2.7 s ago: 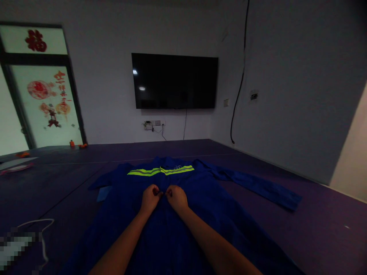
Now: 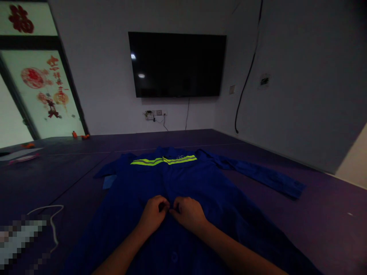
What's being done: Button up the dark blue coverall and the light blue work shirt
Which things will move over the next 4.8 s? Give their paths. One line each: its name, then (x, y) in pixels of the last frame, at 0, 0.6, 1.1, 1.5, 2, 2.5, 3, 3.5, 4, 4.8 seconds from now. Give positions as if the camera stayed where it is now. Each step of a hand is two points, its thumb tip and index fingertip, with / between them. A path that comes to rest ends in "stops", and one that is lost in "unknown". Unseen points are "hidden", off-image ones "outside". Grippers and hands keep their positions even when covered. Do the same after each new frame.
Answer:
right hand: (172, 211)/(174, 210) (174, 204)/(172, 207) (172, 204)/(170, 209) (174, 206)/(171, 207) stops

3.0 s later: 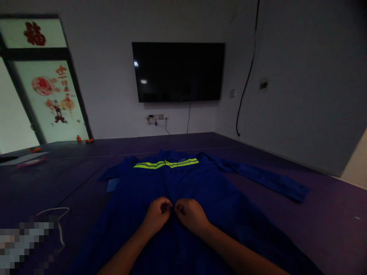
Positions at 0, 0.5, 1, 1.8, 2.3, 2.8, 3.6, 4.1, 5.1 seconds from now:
left hand: (168, 211)/(173, 210) (171, 208)/(174, 210) (174, 206)/(169, 215) (172, 207)/(170, 215) (172, 206)/(171, 214) (171, 207)/(170, 215) (172, 204)/(169, 216) (170, 204)/(167, 215) (172, 204)/(170, 219)

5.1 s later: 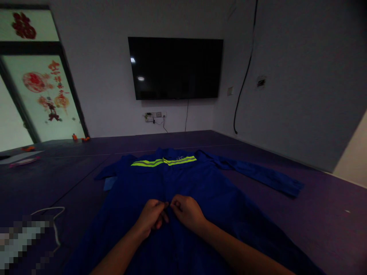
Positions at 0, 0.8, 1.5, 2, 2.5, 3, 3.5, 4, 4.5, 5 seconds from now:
dark blue coverall with reflective stripe: (170, 197) (170, 197) (170, 198) (170, 199) (170, 198) (170, 198) (169, 199) (170, 199) (169, 199) (171, 205)
left hand: (169, 202)/(167, 217) (167, 203)/(167, 213) (167, 204)/(166, 212) (166, 205)/(166, 212) (166, 205)/(166, 212) (166, 205)/(166, 210) (168, 206)/(166, 209) (168, 208)/(167, 208) (169, 207)/(167, 211) (171, 258)/(171, 257)
right hand: (174, 207)/(172, 208) (175, 209)/(171, 207) (177, 209)/(171, 206) (176, 209)/(171, 206) (176, 209)/(170, 206) (175, 208)/(173, 208) (175, 208)/(169, 202) (173, 208)/(167, 201) (174, 209)/(169, 203) (173, 262)/(192, 256)

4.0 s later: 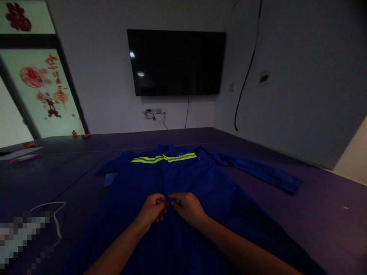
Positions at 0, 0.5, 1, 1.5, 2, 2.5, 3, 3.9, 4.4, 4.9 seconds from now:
left hand: (168, 203)/(167, 204) (169, 202)/(167, 206) (170, 251)/(171, 249) (177, 255)/(175, 251) (181, 242)/(174, 235) (180, 214)/(173, 216) (176, 219)/(174, 217) (178, 219)/(175, 220) (176, 217)/(174, 220) (172, 217)/(174, 222)
right hand: (173, 203)/(167, 196) (174, 204)/(169, 198) (173, 255)/(191, 249) (179, 263)/(191, 255) (186, 236)/(190, 240) (179, 205)/(181, 212) (180, 214)/(181, 215) (178, 214)/(183, 219) (180, 215)/(178, 217) (180, 221)/(178, 221)

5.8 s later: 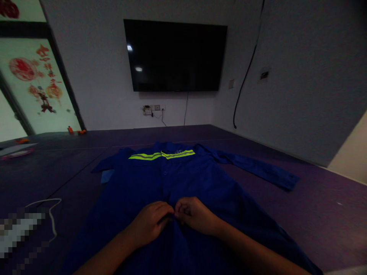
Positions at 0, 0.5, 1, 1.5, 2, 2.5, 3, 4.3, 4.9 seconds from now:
left hand: (168, 219)/(175, 219) (165, 218)/(170, 218) (166, 217)/(171, 218) (167, 217)/(170, 218) (170, 218)/(170, 221) (168, 217)/(170, 219) (167, 218)/(170, 221) (180, 271)/(171, 268) (173, 234)/(176, 232)
right hand: (177, 217)/(176, 217) (175, 217)/(176, 217) (176, 219)/(176, 215) (178, 220)/(176, 215) (176, 224)/(177, 218) (174, 231)/(177, 226) (175, 236)/(177, 231) (185, 263)/(197, 259) (178, 215)/(193, 222)

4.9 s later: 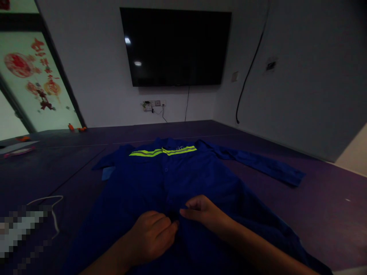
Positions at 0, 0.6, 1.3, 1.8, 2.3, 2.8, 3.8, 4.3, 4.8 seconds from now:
left hand: (175, 232)/(178, 229) (177, 228)/(181, 229) (172, 232)/(181, 227) (171, 230)/(180, 225) (177, 233)/(179, 233) (181, 239)/(175, 236) (187, 269)/(185, 267) (183, 231)/(171, 234) (181, 228)/(170, 231)
right hand: (180, 213)/(195, 219) (188, 235)/(177, 213) (195, 241)/(176, 216) (185, 222)/(193, 218) (184, 234)/(188, 229) (181, 231)/(182, 218) (189, 225)/(195, 219) (180, 226)/(188, 228) (182, 228)/(190, 230)

